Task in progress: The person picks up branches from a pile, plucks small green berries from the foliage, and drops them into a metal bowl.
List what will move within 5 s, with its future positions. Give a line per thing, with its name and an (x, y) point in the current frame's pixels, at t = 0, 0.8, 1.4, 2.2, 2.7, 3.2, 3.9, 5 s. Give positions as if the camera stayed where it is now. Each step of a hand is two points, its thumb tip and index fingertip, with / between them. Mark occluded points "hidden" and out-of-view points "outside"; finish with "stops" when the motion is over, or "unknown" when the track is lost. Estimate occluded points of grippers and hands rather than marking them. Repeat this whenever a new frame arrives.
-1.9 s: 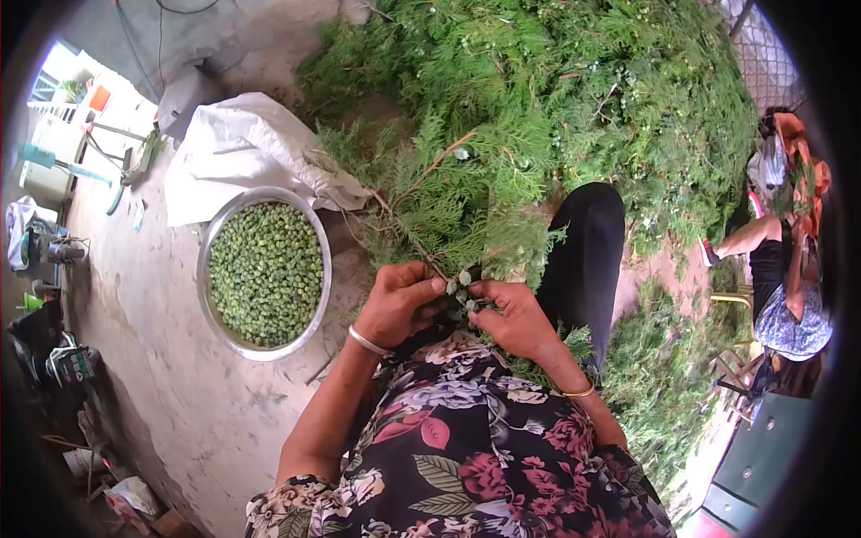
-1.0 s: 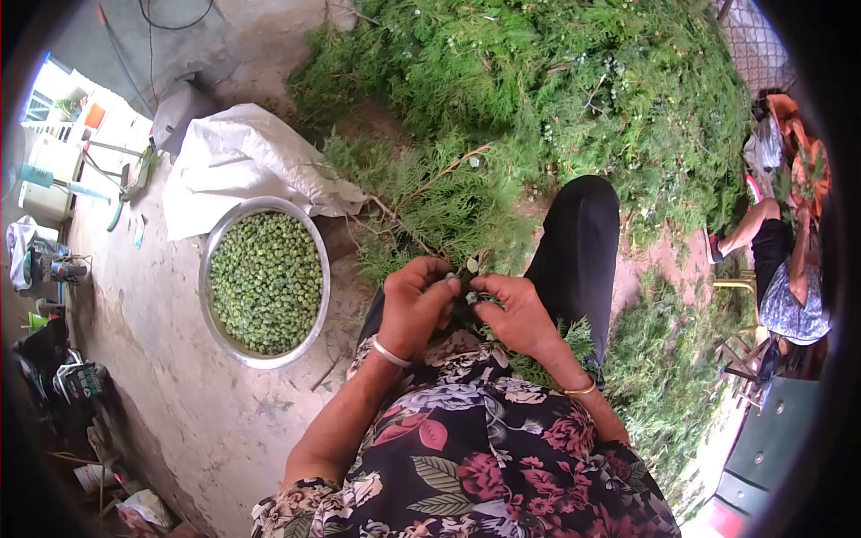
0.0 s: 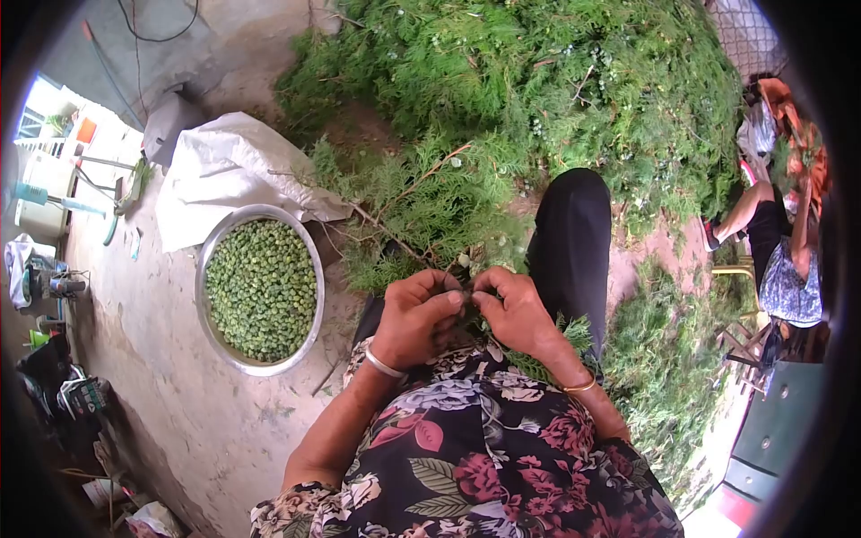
green cypress branch with berries: (422, 231) (417, 236) (416, 238) (415, 242) (409, 245) (420, 235) (426, 239) (420, 235)
handful of small green berries: hidden hidden (390, 308) (403, 319) (398, 327) (392, 336) hidden hidden
left hand: (458, 297)/(458, 295) (465, 309)/(460, 292) (386, 297)/(402, 291) (410, 298)/(413, 297) (410, 298)/(414, 297) (384, 310)/(400, 322) (445, 298)/(449, 281) (414, 283)/(426, 287)
right hand: (473, 297)/(479, 289) (491, 274)/(495, 273) (476, 298)/(465, 284) (469, 303)/(457, 294) (448, 296)/(445, 296) (468, 283)/(465, 279) (477, 287)/(472, 282) (459, 299)/(459, 293)

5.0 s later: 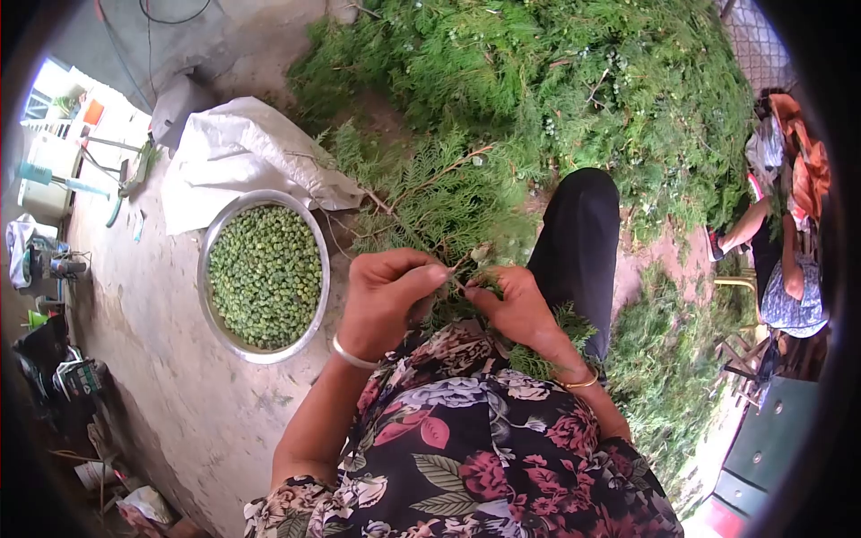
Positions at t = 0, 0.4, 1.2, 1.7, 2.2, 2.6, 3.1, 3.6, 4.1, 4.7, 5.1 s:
green cypress branch with berries: (433, 226) (429, 220) (429, 216) (454, 224) (439, 220) (439, 223) (440, 238) (436, 237) (436, 240) (436, 243) (428, 240)
handful of small green berries: hidden hidden hidden (424, 240) (465, 273) (409, 275) (338, 277) hidden hidden hidden hidden
left hand: (430, 273)/(442, 277) (457, 252)/(459, 264) (462, 257)/(476, 236) (429, 211)/(438, 219) (460, 249)/(472, 244) (487, 273)/(489, 268) (333, 251)/(340, 237) (240, 266)/(229, 248) (456, 292)/(458, 307) (478, 285)/(489, 297) (479, 285)/(484, 295)
right hand: (471, 292)/(471, 287) (468, 283)/(481, 259) (512, 257)/(521, 261) (499, 294)/(510, 276) (514, 281)/(532, 248) (509, 286)/(513, 283) (549, 258)/(547, 247) (560, 253)/(570, 238) (519, 299)/(518, 283) (511, 299)/(507, 273) (504, 297)/(506, 274)

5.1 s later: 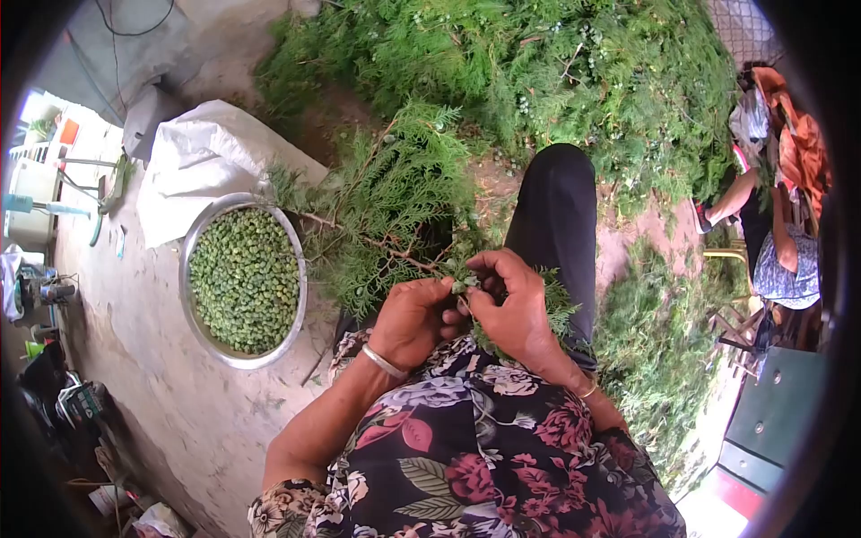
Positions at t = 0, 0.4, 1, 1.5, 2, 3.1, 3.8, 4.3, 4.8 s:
green cypress branch with berries: (393, 234) (395, 237) (388, 236) (400, 239) (402, 240) (420, 242) (437, 241) (434, 248) (427, 248)
handful of small green berries: (472, 280) (508, 257) (489, 279) (507, 289) hidden hidden hidden hidden (559, 320)
left hand: (448, 278)/(455, 288) (451, 281)/(452, 292) (448, 278)/(447, 294) (444, 276)/(449, 289) (466, 297)/(455, 304) (468, 305)/(470, 294) (475, 295)/(491, 271) (475, 293)/(490, 289) (451, 290)/(469, 293)
right hand: (476, 289)/(477, 265) (511, 260)/(514, 241) (452, 279)/(462, 281) (484, 299)/(491, 287) (494, 286)/(492, 283) (510, 310)/(508, 304) (523, 342)/(518, 329) (536, 353)/(523, 346) (581, 300)/(549, 304)

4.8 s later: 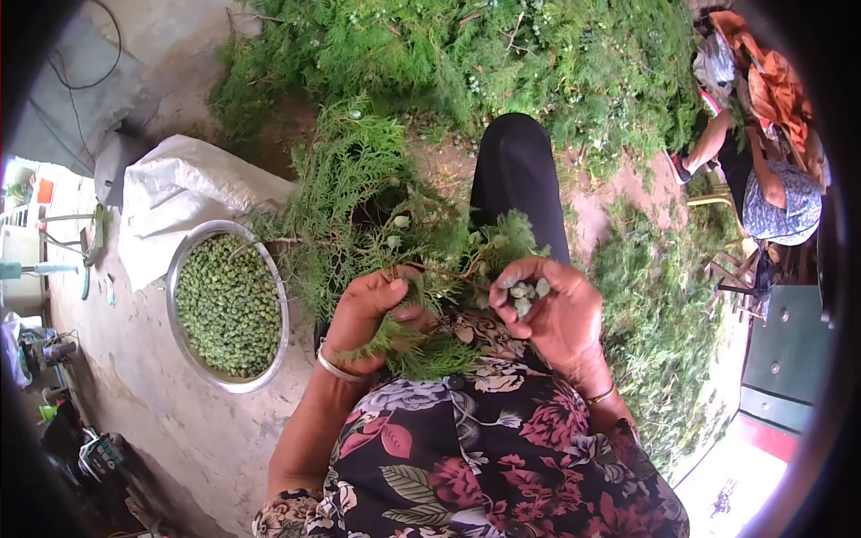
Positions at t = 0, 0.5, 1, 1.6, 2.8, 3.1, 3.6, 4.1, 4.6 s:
green cypress branch with berries: (377, 242) (343, 235) (342, 231) (348, 213) (356, 208) (350, 208) (345, 212) (342, 213) (360, 197)
handful of small green berries: (523, 295) hidden hidden hidden hidden (441, 245) (426, 229) (457, 243) (488, 237)
left hand: (402, 280)/(422, 280) (413, 310)/(394, 311) (409, 315)/(393, 315) (405, 308)/(389, 312) (394, 233)/(386, 241) (389, 231)/(381, 241) (393, 234)/(392, 236) (390, 239)/(385, 241) (425, 238)/(418, 222)
right hand: (543, 269)/(509, 279) (402, 237)/(414, 234) (387, 252)/(403, 257) (407, 252)/(415, 260) (414, 250)/(420, 239) (439, 220)/(423, 228) (392, 230)/(408, 211) (445, 196)/(429, 189) (490, 191)/(471, 213)

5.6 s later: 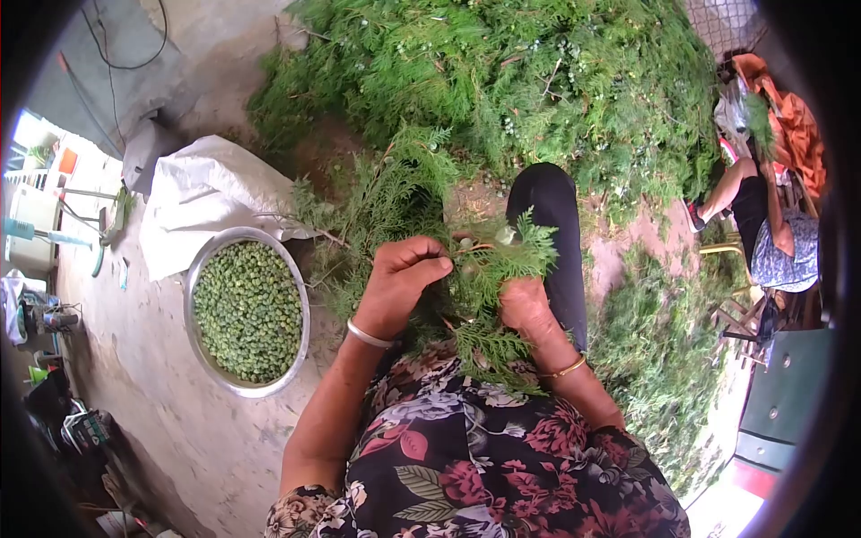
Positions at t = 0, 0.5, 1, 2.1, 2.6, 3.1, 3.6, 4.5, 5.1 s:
green cypress branch with berries: (410, 239) (414, 243) (420, 245) (357, 260) (447, 256) (459, 247) (450, 254) (446, 254) (458, 269)
left hand: (445, 264)/(444, 268) (460, 267)/(455, 275) (449, 270)/(441, 276) (456, 294)/(446, 275) (478, 286)/(471, 275) (475, 268)/(469, 277) (470, 273)/(465, 282) (487, 279)/(483, 283) (441, 255)/(441, 249)
right hand: (474, 262)/(466, 246) (485, 269)/(471, 253) (538, 239)/(530, 221) (328, 177)/(329, 166) (551, 265)/(544, 258) (514, 281)/(508, 261) (588, 234)/(586, 225) (527, 269)/(524, 273) (535, 291)/(536, 285)

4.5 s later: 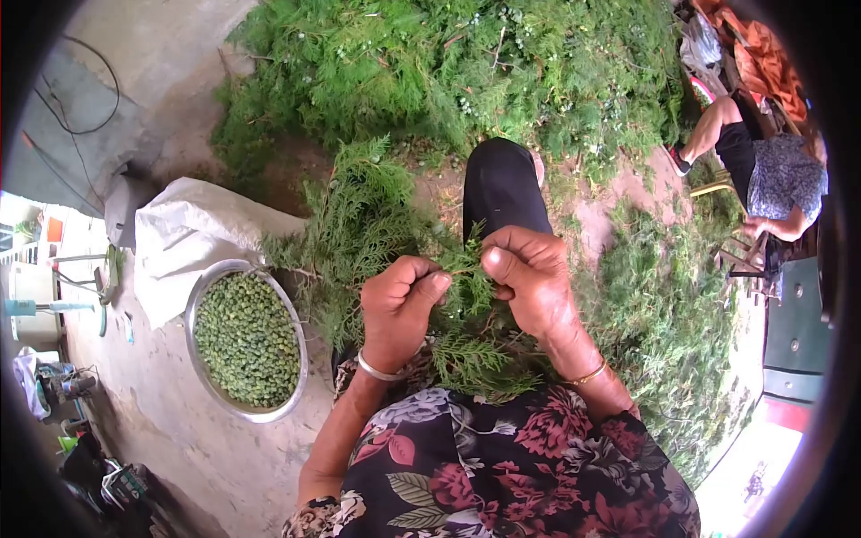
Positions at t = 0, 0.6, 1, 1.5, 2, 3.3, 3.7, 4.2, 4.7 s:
green cypress branch with berries: (393, 258) (412, 269) (407, 263) (393, 270) (390, 270) (378, 276) (380, 277) (383, 274) (389, 279)
handful of small green berries: hidden hidden hidden hidden hidden (453, 320) (482, 301) (514, 279) (541, 260)
left hand: (441, 275)/(439, 280) (392, 258)/(392, 253) (418, 268)/(401, 241) (459, 324)/(452, 301) (465, 324)/(456, 315) (448, 351)/(435, 343) (447, 343)/(434, 337) (449, 330)/(439, 330) (444, 341)/(433, 339)
right hand: (480, 258)/(478, 262) (500, 277)/(501, 269) (486, 311)/(487, 295) (494, 299)/(491, 288) (484, 289)/(479, 281) (453, 326)/(441, 308) (462, 327)/(450, 300) (462, 321)/(455, 296) (521, 269)/(518, 258)

